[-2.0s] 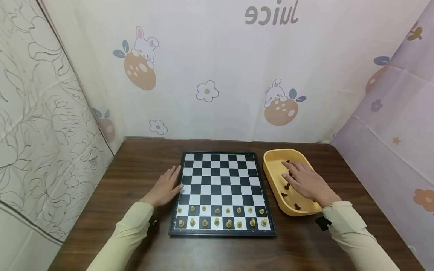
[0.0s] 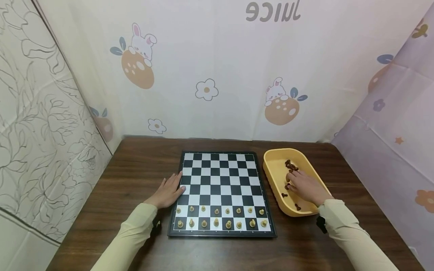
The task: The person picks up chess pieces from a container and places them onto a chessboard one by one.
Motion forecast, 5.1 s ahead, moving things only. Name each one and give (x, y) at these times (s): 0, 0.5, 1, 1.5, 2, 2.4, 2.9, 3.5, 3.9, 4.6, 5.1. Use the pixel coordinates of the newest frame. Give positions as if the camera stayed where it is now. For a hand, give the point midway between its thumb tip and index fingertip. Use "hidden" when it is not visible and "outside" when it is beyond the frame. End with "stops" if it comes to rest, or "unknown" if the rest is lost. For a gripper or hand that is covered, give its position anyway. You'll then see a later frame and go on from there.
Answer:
dark brown chess rook: hidden hidden (287, 186) (288, 183) (288, 181) (287, 179) (285, 171) (278, 164) (274, 160) (268, 155) (264, 153)
right hand: (296, 187) (295, 187) (296, 187) (296, 183) (296, 182) (296, 180) (293, 172) (285, 165) (282, 161) (276, 155) (272, 152)

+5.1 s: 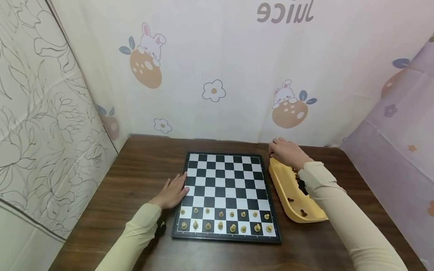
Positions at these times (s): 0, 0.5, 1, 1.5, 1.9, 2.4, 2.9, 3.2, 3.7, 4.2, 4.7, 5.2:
dark brown chess rook: (271, 156) (263, 154) (261, 154) (258, 156) (256, 157) stops
right hand: (279, 155) (271, 154) (268, 154) (266, 157) (263, 158) (263, 158) (263, 159) (262, 160) (263, 161) (268, 157) (274, 155) (284, 156)

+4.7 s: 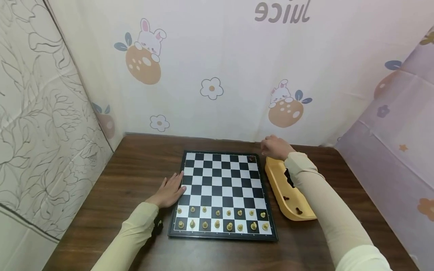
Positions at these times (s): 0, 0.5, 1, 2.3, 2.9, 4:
right hand: (270, 153) (280, 154) (287, 158) (300, 170) (300, 172) (302, 175)

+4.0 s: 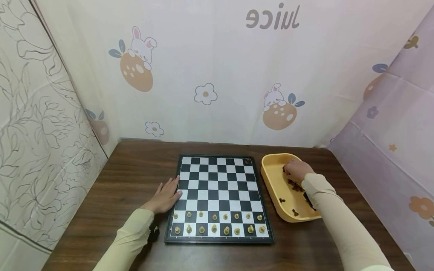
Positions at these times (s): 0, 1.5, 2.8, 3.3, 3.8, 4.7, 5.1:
dark brown chess knight: hidden (286, 174) (283, 168) (280, 165) (275, 162) (265, 158) (259, 157)
right hand: (297, 177) (297, 175) (290, 171) (287, 169) (282, 165) (271, 161) (267, 159)

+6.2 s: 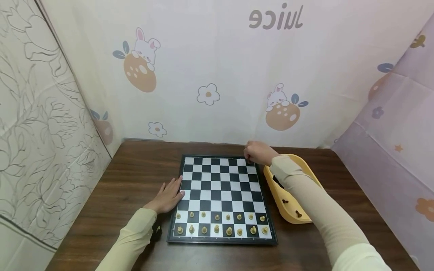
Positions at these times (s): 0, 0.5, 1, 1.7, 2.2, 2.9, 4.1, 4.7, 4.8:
right hand: (256, 160) (252, 159) (250, 161) (249, 161) (251, 158) (270, 158) (299, 174) (303, 177) (303, 178)

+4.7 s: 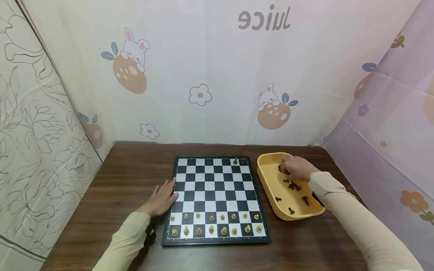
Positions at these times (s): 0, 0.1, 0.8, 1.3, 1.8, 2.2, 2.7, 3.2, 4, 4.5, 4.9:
dark brown chess bishop: hidden hidden hidden (280, 174) (281, 176) (281, 177) (282, 174) (281, 170) (280, 166) (278, 165) (272, 162)
right hand: (294, 175) (295, 176) (294, 178) (292, 178) (294, 178) (294, 178) (295, 176) (294, 175) (289, 171) (287, 170) (280, 167)

